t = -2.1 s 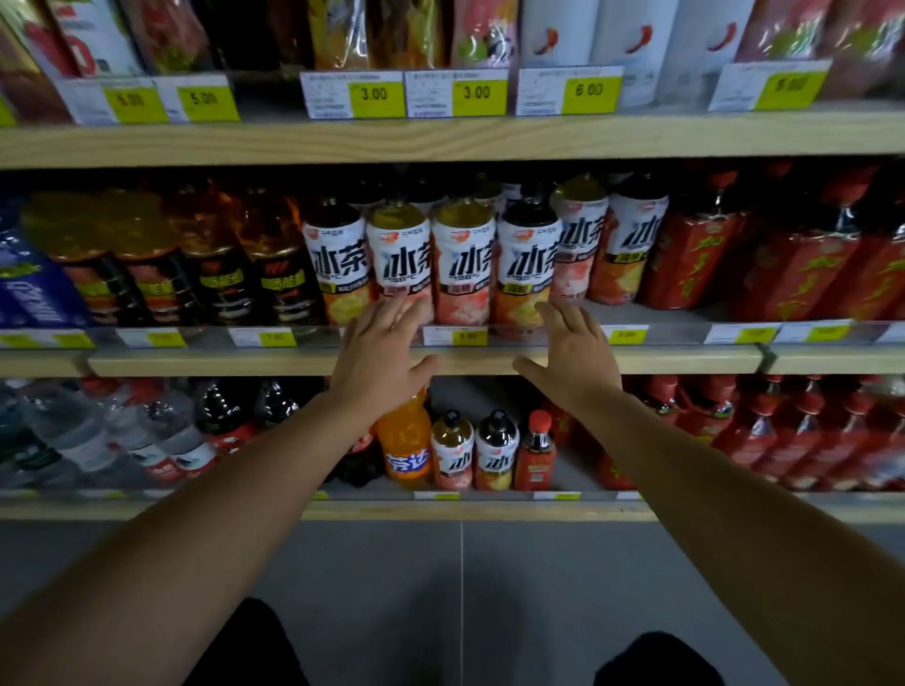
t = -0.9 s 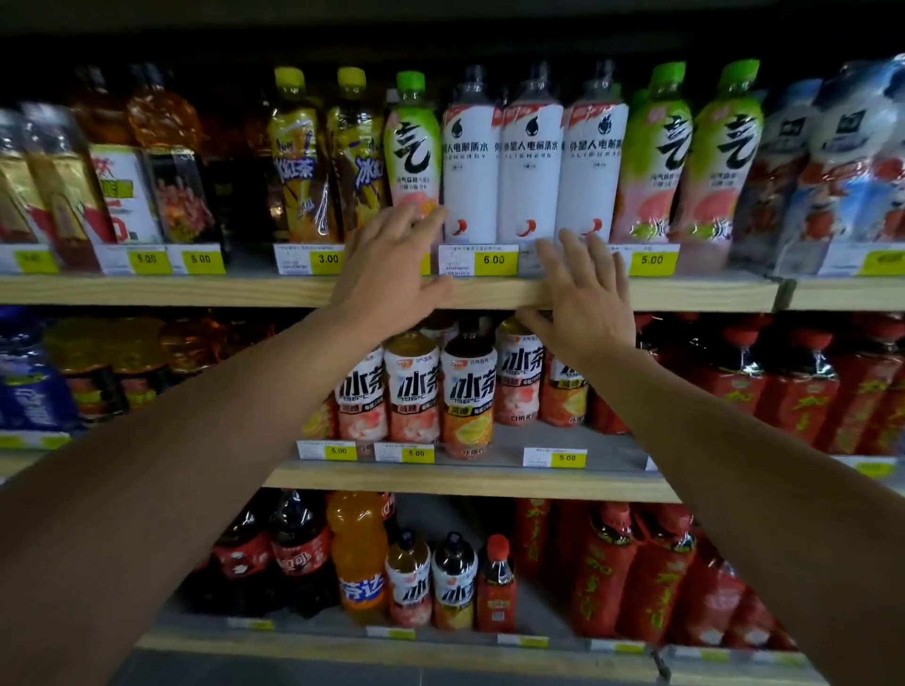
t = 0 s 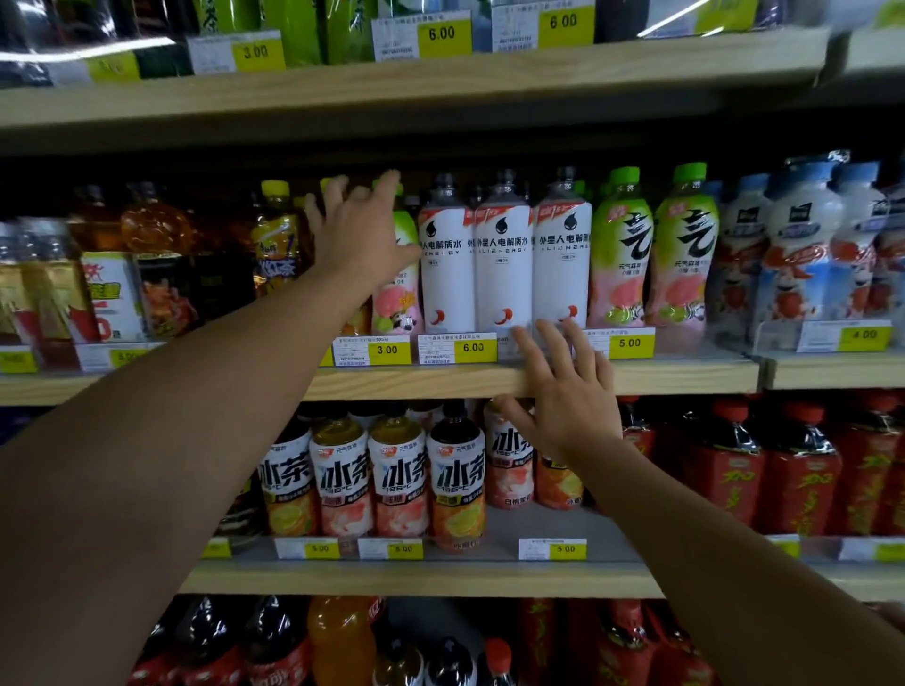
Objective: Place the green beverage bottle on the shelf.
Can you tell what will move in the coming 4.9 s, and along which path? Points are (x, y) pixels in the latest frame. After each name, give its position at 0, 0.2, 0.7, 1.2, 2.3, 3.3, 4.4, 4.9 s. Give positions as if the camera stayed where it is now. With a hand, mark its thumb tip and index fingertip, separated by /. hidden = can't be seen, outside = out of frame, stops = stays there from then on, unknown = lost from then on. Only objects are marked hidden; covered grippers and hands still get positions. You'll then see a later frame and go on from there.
green and pink bottle with green cap: (399, 272) (399, 266) (390, 243) (560, 255) (708, 228) (732, 231) (717, 231) (694, 257)
left hand: (420, 247)/(391, 172) (417, 255)/(392, 171) (408, 247)/(378, 153) (589, 246)/(558, 131) (749, 205)/(724, 99) (779, 193)/(757, 94) (756, 193)/(740, 101) (734, 225)/(715, 141)
right hand: (502, 394)/(523, 326) (502, 393)/(523, 325) (503, 393)/(523, 325) (640, 370)/(670, 308) (697, 375)/(714, 318) (717, 381)/(740, 317) stops

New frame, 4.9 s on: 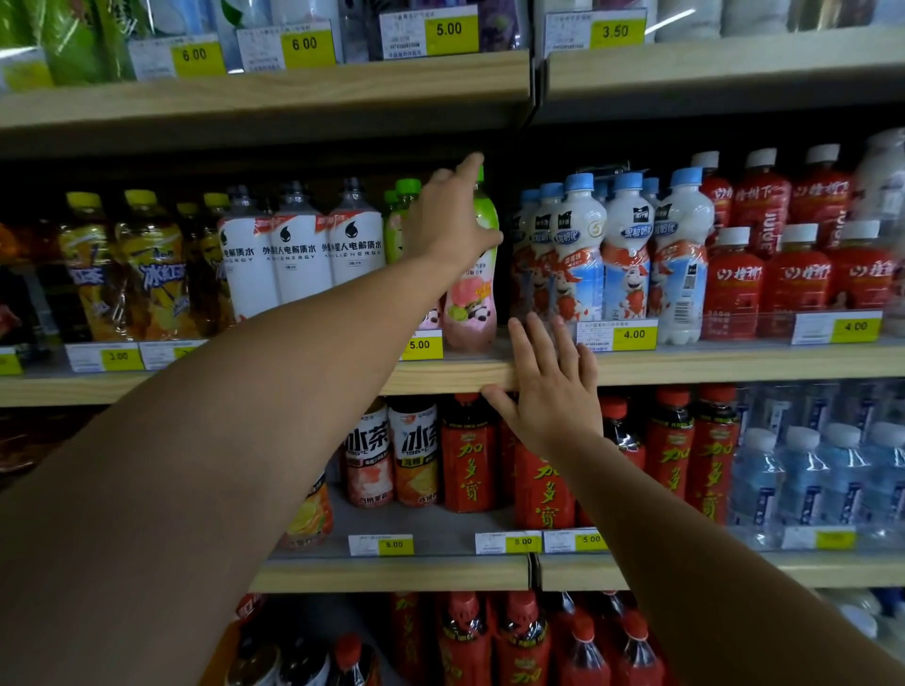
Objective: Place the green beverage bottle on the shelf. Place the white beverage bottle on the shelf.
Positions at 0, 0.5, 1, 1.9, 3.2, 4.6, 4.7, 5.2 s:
green and pink bottle with green cap: (471, 263) (471, 288) stops
white peach iced tea bottle: (254, 668) (254, 668) (254, 668) (254, 668) (254, 668) (228, 678) (245, 668) (340, 550)
left hand: (500, 233)/(473, 154) (498, 244)/(468, 164) (414, 346)/(399, 285) (299, 459)/(290, 393) (151, 624)/(162, 570) (172, 626)/(182, 566) (203, 623)/(216, 565) (281, 618)/(291, 552)
right hand: (486, 381)/(520, 318) (486, 381)/(519, 318) (484, 389)/(511, 333) (384, 451)/(416, 382) outside/(239, 634) (242, 626)/(257, 590) (254, 614)/(267, 578) (339, 509)/(344, 472)

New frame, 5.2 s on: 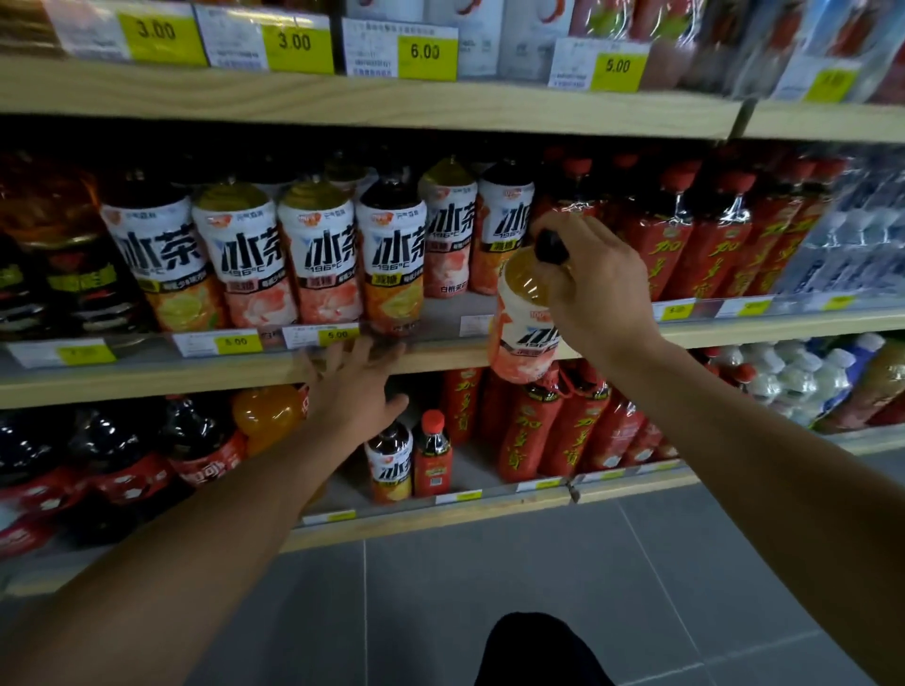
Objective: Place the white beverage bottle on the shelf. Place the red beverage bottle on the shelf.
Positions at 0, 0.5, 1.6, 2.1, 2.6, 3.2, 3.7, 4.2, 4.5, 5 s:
white peach iced tea bottle: (529, 311) (472, 240) (468, 246) (461, 250) stops
white lemon iced tea bottle: (389, 461) (389, 461) (389, 461) (389, 461) (389, 461) (389, 461) (385, 461) (445, 451) (529, 399) (599, 266)
left hand: (409, 393)/(401, 336) (421, 397)/(401, 333) (418, 403)/(400, 335) (416, 404)/(400, 335) (398, 411)/(392, 342) (325, 414)/(327, 356) (331, 413)/(326, 357) (338, 417)/(329, 351) (455, 389)/(446, 330) (496, 397)/(484, 341)
right hand: (545, 265)/(542, 226) (500, 207)/(492, 165) (442, 274)/(497, 214) (448, 274)/(490, 213) (458, 366)/(471, 338) (379, 441)/(380, 401) (376, 432)/(376, 416) (454, 402)/(452, 379) (549, 348)/(545, 318) (658, 212)/(656, 173)

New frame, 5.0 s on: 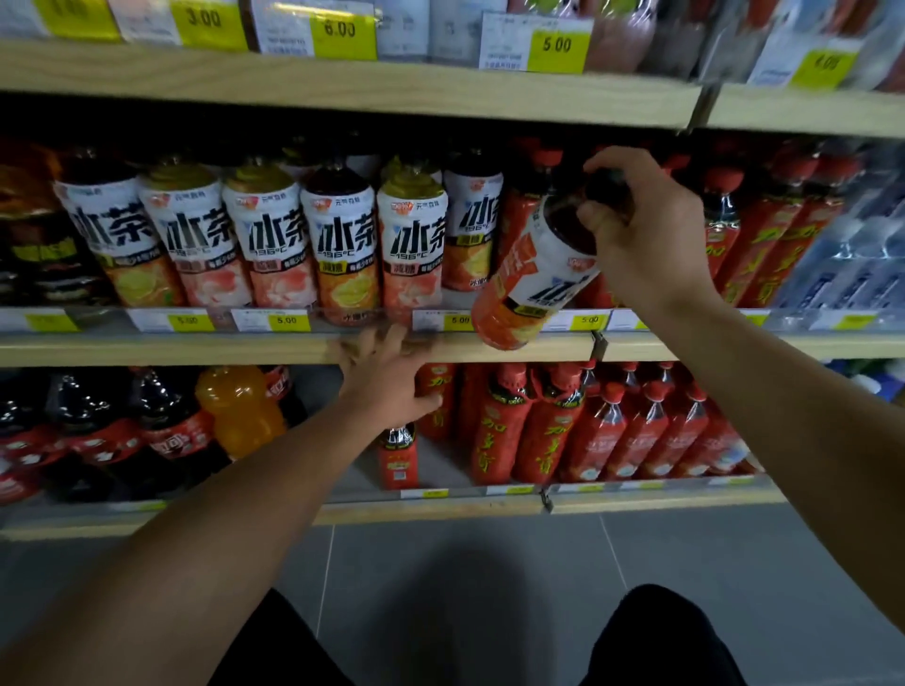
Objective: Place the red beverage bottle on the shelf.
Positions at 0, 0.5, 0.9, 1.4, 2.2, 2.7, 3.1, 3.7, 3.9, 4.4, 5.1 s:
white lemon iced tea bottle: (544, 265) (502, 230) (483, 237) (479, 238) (479, 237) (496, 242) stops
red herbal tea bottle with red cap: (399, 453) (399, 453) (399, 453) (399, 453) (399, 453) (399, 453) (399, 453) (404, 445) (405, 448) (422, 440) (516, 384)
left hand: (443, 396)/(438, 337) (452, 396)/(438, 329) (450, 392)/(438, 330) (451, 396)/(438, 330) (449, 396)/(437, 328) (430, 422)/(415, 370) (406, 452)/(387, 401) (412, 428)/(407, 401) (414, 435)/(408, 407) (430, 406)/(419, 376) (493, 381)/(481, 305)
right hand: (588, 207)/(590, 164) (524, 192)/(526, 150) (495, 174)/(509, 147) (455, 245)/(516, 182) (458, 252)/(523, 184) (489, 386)/(499, 332) (481, 396)/(495, 336) (474, 388)/(495, 335) (474, 391)/(496, 334) (482, 420)/(494, 334) (509, 401)/(540, 350)

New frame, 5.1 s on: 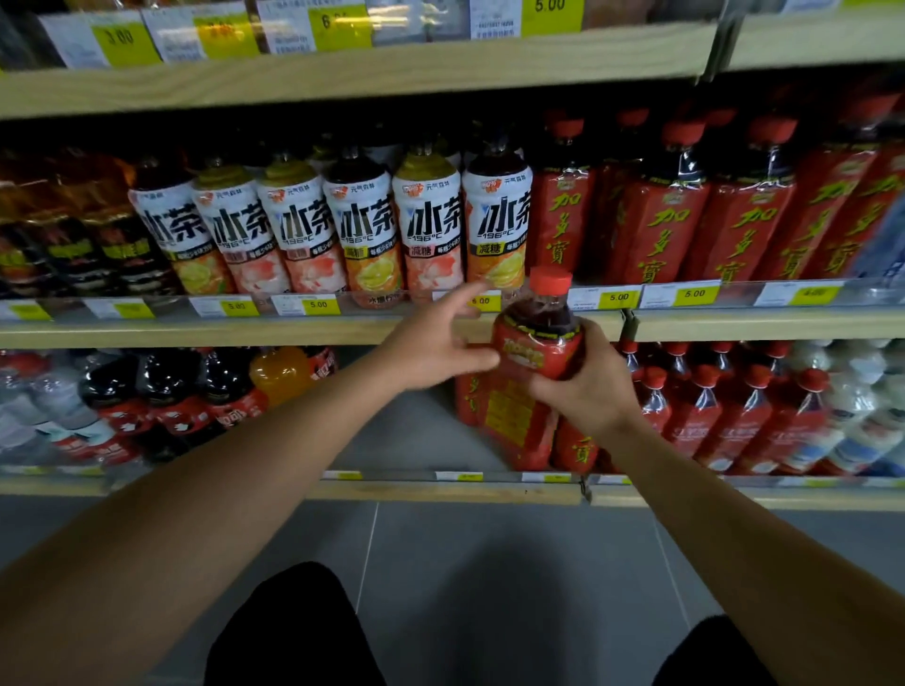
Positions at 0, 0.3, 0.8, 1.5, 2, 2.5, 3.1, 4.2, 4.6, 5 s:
red herbal tea bottle with red cap: (527, 362) (549, 338) (569, 317) (549, 364) (575, 330) (583, 320) (605, 250) (563, 217) stops
left hand: (499, 357)/(489, 282) (546, 392)/(520, 302) (563, 385)/(518, 290) (516, 421)/(541, 378) (566, 393)/(546, 315) (576, 383)/(552, 293) (501, 373)/(499, 306) (494, 382)/(502, 306) stops
right hand: (516, 377)/(554, 327) (547, 353)/(573, 297) (554, 311)/(609, 272) (594, 349)/(556, 287) (572, 323)/(587, 265) (550, 318)/(618, 266) (566, 264)/(654, 190) (527, 217)/(593, 149) (530, 249)/(606, 172) (536, 258)/(615, 185)

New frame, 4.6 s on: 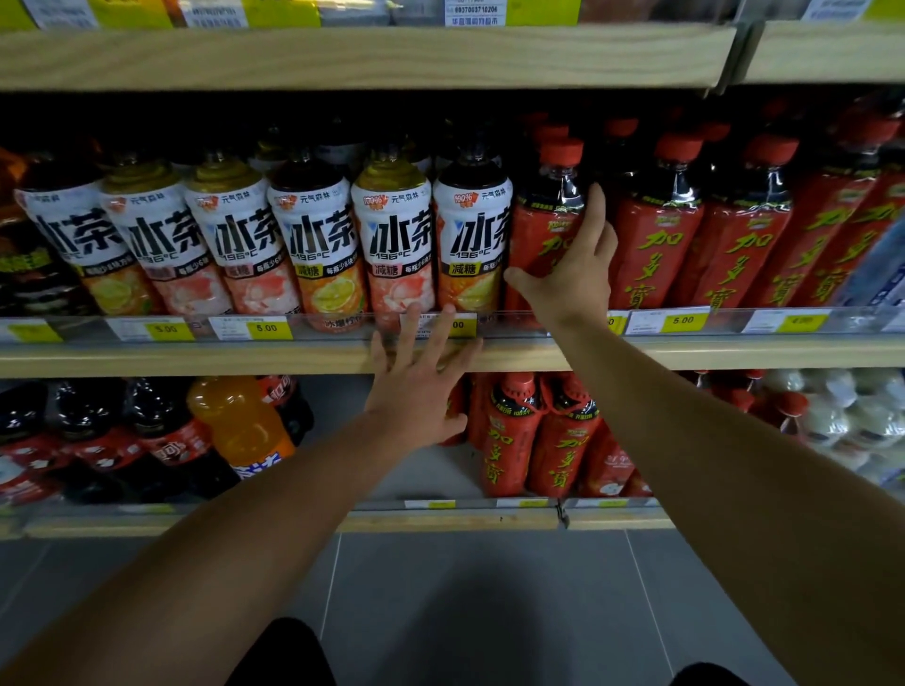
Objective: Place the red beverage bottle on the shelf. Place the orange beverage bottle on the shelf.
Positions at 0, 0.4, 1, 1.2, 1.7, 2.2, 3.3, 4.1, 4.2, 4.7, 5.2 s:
orange Fanta bottle with blue cap: (243, 427) (243, 427) (243, 427) (243, 427) (243, 427) (243, 427) (233, 443) (345, 470) (354, 473) (367, 478) (394, 475)
left hand: (469, 417)/(477, 335) (467, 418)/(476, 335) (469, 414)/(475, 337) (459, 389)/(460, 346) (391, 482)/(381, 434) (190, 515)/(174, 467) (203, 488)/(187, 448) (347, 509)/(339, 437) (355, 512)/(354, 438) (374, 522)/(381, 452) (397, 516)/(397, 447)
right hand: (510, 271)/(595, 188) (516, 281)/(604, 204) (524, 301)/(597, 215) (536, 350)/(583, 285) (457, 482)/(475, 410) (245, 487)/(266, 424) (218, 420)/(216, 385) (394, 489)/(394, 470) (403, 496)/(407, 478) (415, 512)/(430, 491) (409, 496)/(477, 468)

